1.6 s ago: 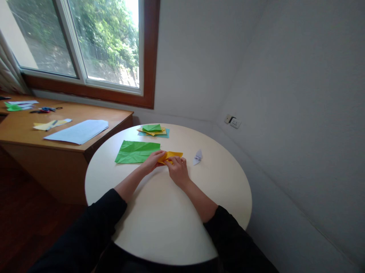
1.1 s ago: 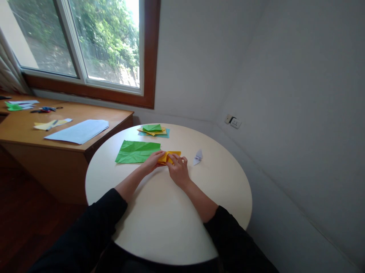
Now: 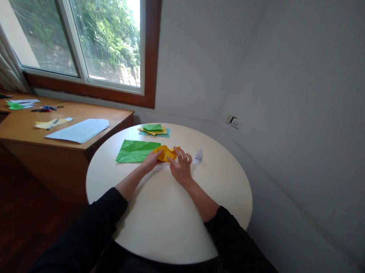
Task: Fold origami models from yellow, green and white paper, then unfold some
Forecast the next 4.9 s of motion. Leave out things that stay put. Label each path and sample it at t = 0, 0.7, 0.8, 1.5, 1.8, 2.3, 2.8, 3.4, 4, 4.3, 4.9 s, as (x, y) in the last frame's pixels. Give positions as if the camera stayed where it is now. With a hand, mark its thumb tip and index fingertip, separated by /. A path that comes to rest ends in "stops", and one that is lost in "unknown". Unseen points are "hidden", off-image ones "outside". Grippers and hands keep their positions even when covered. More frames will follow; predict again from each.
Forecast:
yellow origami paper: (167, 154) (167, 154) (167, 155) (170, 157) (170, 157) (169, 156) (167, 156) (167, 156) (168, 156) (170, 156) (171, 161)
left hand: (164, 150)/(166, 149) (163, 149)/(165, 148) (164, 150)/(166, 149) (171, 158)/(171, 154) (171, 160)/(172, 154) (170, 157)/(169, 155) (168, 156)/(167, 154) (169, 157)/(168, 155) (168, 161)/(170, 154) (169, 162)/(169, 149) (166, 166)/(172, 155)
right hand: (172, 162)/(167, 158) (172, 161)/(171, 157) (172, 162)/(172, 157) (175, 159)/(175, 159) (174, 159)/(175, 160) (173, 160)/(173, 156) (172, 162)/(168, 160) (171, 163)/(169, 161) (171, 163)/(170, 160) (174, 162)/(171, 158) (175, 158)/(177, 156)

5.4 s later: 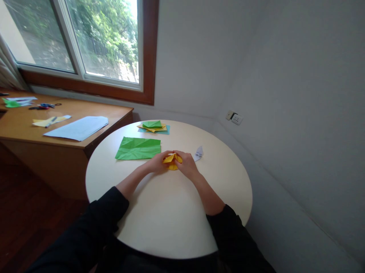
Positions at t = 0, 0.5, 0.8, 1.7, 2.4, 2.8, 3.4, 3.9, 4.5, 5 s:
yellow origami paper: (173, 161) (173, 156) (171, 155) (169, 157) (171, 159) (175, 156) (175, 152) stops
left hand: (170, 165)/(175, 154) (168, 148)/(167, 149) (165, 145)/(166, 150) (161, 151)/(167, 150) (163, 153)/(165, 155) (162, 152)/(163, 154) (164, 153)/(166, 152) (174, 159)/(177, 158) (170, 160)/(172, 158) (169, 159)/(171, 162)
right hand: (176, 159)/(172, 152) (175, 155)/(177, 158) (173, 155)/(176, 159) (172, 157)/(177, 162) (176, 158)/(178, 161) (180, 155)/(181, 159) (182, 151)/(182, 155) (183, 151)/(182, 153) (179, 153)/(178, 154) (178, 153)/(179, 156)

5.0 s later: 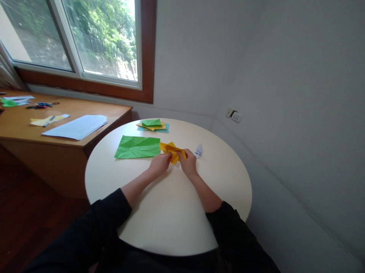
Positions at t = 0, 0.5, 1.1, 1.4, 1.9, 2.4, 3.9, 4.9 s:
yellow origami paper: (173, 152) (175, 150) (177, 149) (177, 148) (173, 150) (173, 149) (173, 145) (171, 143)
left hand: (170, 158)/(171, 160) (170, 157)/(171, 159) (171, 153)/(170, 156) (167, 148)/(164, 155) (166, 150)/(167, 149) (165, 149)/(166, 147) unknown

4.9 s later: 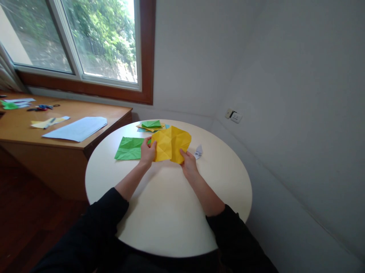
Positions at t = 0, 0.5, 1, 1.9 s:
yellow origami paper: (171, 144) (169, 144) (158, 144) (140, 144)
left hand: (157, 142)/(155, 138) (150, 138)/(148, 129) unknown
right hand: (179, 149)/(179, 149) (187, 147)/(187, 150) (184, 150)/(185, 152) (182, 151)/(182, 153)

